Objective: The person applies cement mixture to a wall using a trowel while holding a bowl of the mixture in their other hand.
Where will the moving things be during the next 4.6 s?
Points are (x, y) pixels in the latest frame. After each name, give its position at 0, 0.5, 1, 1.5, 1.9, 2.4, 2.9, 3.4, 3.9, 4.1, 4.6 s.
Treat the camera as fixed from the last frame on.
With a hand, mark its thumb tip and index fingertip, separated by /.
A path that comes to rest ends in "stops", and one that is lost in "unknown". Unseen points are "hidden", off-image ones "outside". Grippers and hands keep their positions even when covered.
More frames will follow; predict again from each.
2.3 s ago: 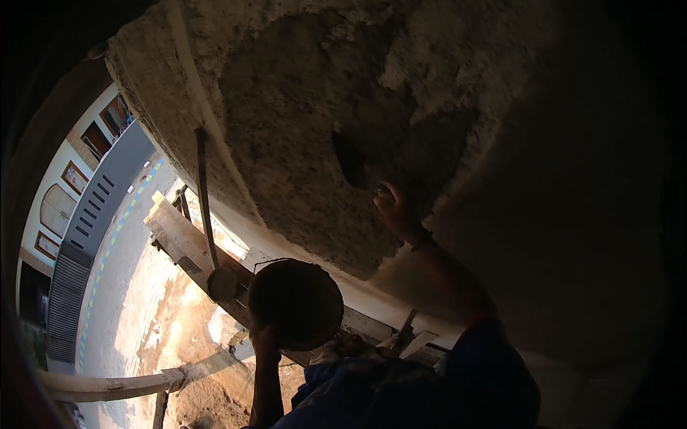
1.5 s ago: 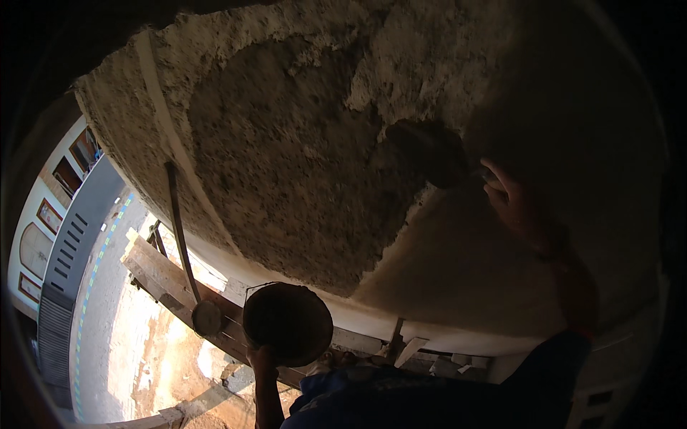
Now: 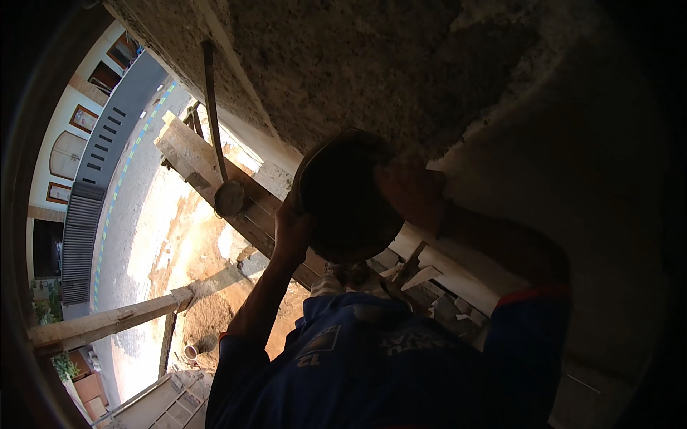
black mortar bucket: (346, 197) (357, 198) (355, 185) (348, 160) (304, 170) (292, 179) (311, 178) (333, 157) (341, 166) (336, 152) (285, 149)
cement trowel: hidden hidden hidden hidden (309, 122) outside (375, 150) hidden hidden hidden (280, 101)
left hand: (315, 216)/(314, 185) (320, 213)/(321, 188) (321, 203)/(317, 179) (308, 186)/(305, 163) (273, 187)/(267, 164) (265, 217)/(257, 196) (281, 199)/(275, 175) (298, 177)/(291, 139) (305, 184)/(299, 154) (296, 178)/(289, 148) (255, 171)/(249, 150)
right hand: (394, 183)/(387, 169) (422, 189)/(420, 176) (374, 229)/(370, 212) (402, 194)/(402, 177) (409, 161)/(402, 93) outside (435, 161)/(421, 134) (393, 152)/(390, 146) (361, 207)/(357, 195) (374, 193)/(368, 175) (355, 134)/(348, 90)

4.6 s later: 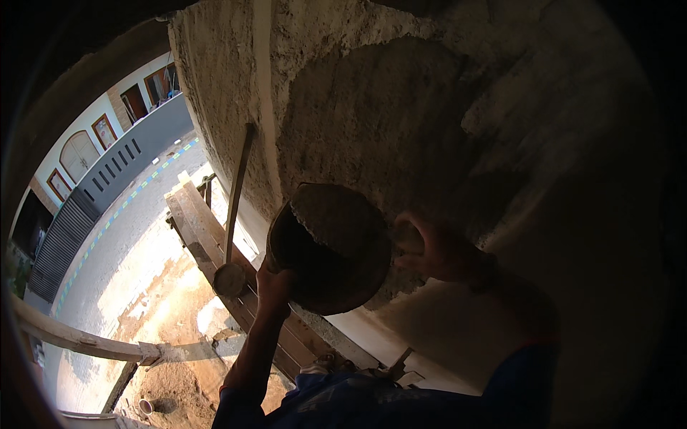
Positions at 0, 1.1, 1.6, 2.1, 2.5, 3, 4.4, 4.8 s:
black mortar bucket: (326, 257) (326, 275) (352, 266) (363, 278) (361, 280) (380, 281) (355, 294) (386, 301)
cement trowel: (346, 223) (381, 263) hidden hidden hidden hidden (490, 179) (454, 289)
left hand: (300, 270)/(293, 250) (300, 293)/(297, 277) (320, 285)/(320, 263) (333, 287)/(331, 266) (326, 291)/(327, 270) (346, 292)/(348, 260) (334, 312)/(329, 291) (357, 313)/(351, 293)
right hand: (398, 259)/(396, 225) (424, 280)/(423, 265) (382, 281)/(377, 265) (399, 279)/(392, 266) (401, 291)/(398, 279) (397, 312)/(397, 307) (571, 217)/(568, 192) (511, 296)/(504, 280)

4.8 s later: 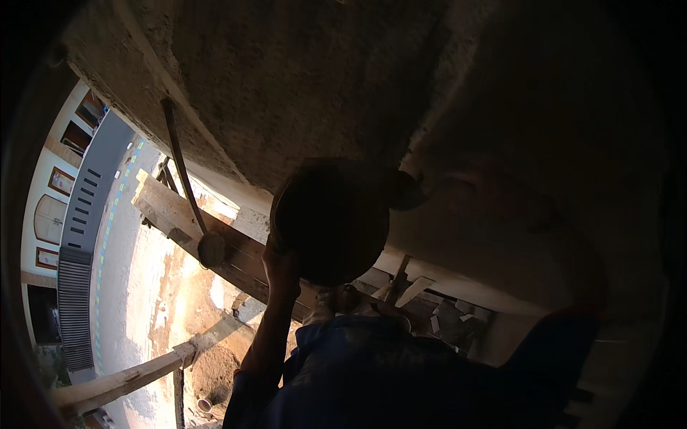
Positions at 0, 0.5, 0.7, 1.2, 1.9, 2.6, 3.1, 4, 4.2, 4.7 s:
black mortar bucket: (330, 222) (336, 202) (338, 207) (345, 208) (339, 212) (292, 241) (281, 245) (274, 250) (274, 247) (256, 258)
cement trowel: (395, 189) hidden hidden hidden hidden (389, 172) (373, 200) (422, 116) (376, 121) outside
left hand: (300, 246)/(290, 225) (304, 234)/(294, 208) (306, 233)/(295, 207) (325, 232)/(316, 194) (310, 242)/(296, 217) (271, 267)/(263, 249) (258, 270)/(249, 255) (253, 272)/(243, 260) (255, 274)/(242, 258) (240, 293)/(228, 280)
right hand: (474, 184)/(461, 166) (383, 217)/(376, 201) (395, 195)/(392, 178) (378, 239)/(379, 235) (385, 244)/(386, 223) (446, 190)/(445, 168) (408, 218)/(407, 201) (473, 158)/(477, 129) (465, 152)/(467, 111) (452, 14)/(452, 9)

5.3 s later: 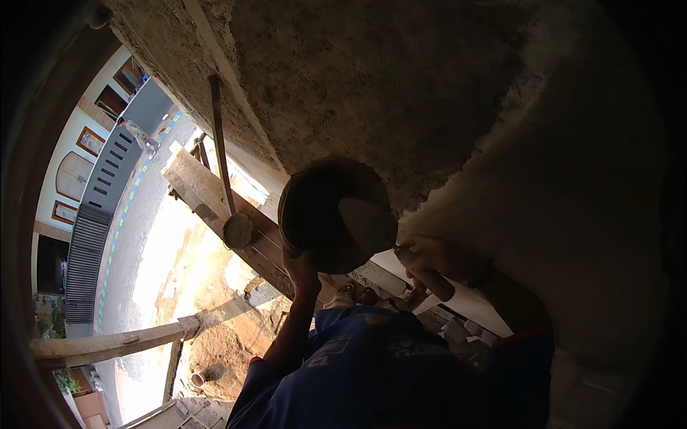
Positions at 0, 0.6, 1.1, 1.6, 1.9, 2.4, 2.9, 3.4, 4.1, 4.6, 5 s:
black mortar bucket: (331, 214) (332, 182) (343, 190) (348, 197) (354, 196) (354, 173) (361, 185) (315, 152) (312, 181) (328, 185) (320, 165)
cement trowel: (376, 230) hidden hidden hidden hidden hidden hidden (338, 112) hidden (372, 206) hidden
left hand: (312, 249)/(298, 230) (308, 228)/(290, 210) (308, 220)/(297, 193) (320, 219)/(307, 198) (317, 219)/(303, 195) (323, 200)/(310, 172) (364, 207)/(344, 172) (275, 201)/(256, 168) (269, 236)/(250, 209) (308, 231)/(287, 212) (308, 216)/(287, 207)
right hand: (408, 260)/(404, 255) (336, 217)/(335, 199) (392, 196)/(377, 179) (402, 205)/(392, 185) (410, 219)/(408, 201) (421, 175)/(419, 162) (374, 226)/(371, 206) (469, 166)/(464, 112) unknown

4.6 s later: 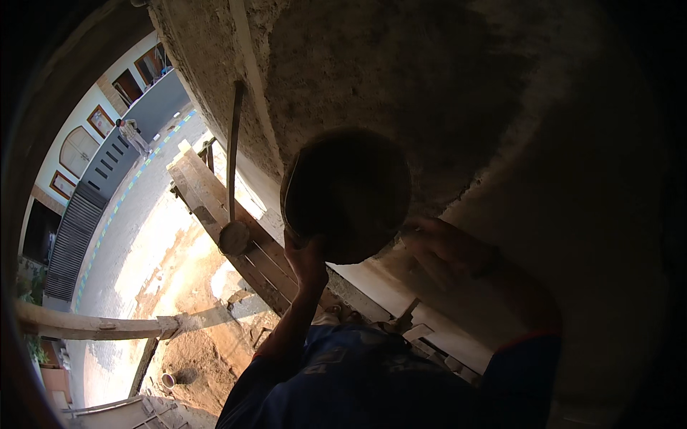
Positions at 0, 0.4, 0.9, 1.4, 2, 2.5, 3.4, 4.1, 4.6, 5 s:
black mortar bucket: (346, 196) (341, 176) (342, 171) (353, 173) (354, 181) (343, 179) (344, 171) (347, 174) (339, 173) (343, 160)
left hand: (321, 234)/(303, 214) (323, 221)/(304, 210) (312, 207)/(295, 184) (322, 206)/(307, 184) (324, 211)/(310, 191) (321, 212)/(303, 192) (321, 208)/(296, 191) (327, 208)/(302, 188) (317, 207)/(292, 185) (326, 201)/(302, 174)
right hand: (406, 237)/(402, 231) (344, 203)/(343, 205) (384, 195)/(382, 183) (387, 214)/(378, 194) (380, 206)/(374, 187) (377, 231)/(371, 215) (385, 226)/(377, 206) (396, 197)/(395, 187) (382, 207)/(380, 191) (398, 191)/(394, 179)

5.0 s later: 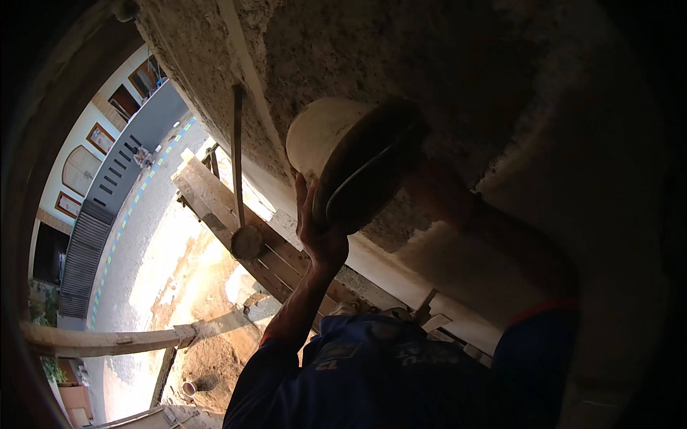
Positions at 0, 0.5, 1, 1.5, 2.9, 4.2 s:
black mortar bucket: (354, 161) (356, 179) (324, 185) (287, 229) (350, 191) (357, 171)
cement trowel: hidden hidden (402, 127) outside hidden hidden
left hand: (340, 205)/(312, 179) (342, 209)/(316, 188) (300, 218)/(280, 197) (294, 251)/(272, 232) (320, 224)/(298, 202) (335, 209)/(308, 185)
right hand: (411, 187)/(406, 176) (386, 225)/(381, 206) (491, 187)/(478, 125) (537, 22)/(516, 2) (410, 211)/(397, 193) (409, 224)/(397, 202)

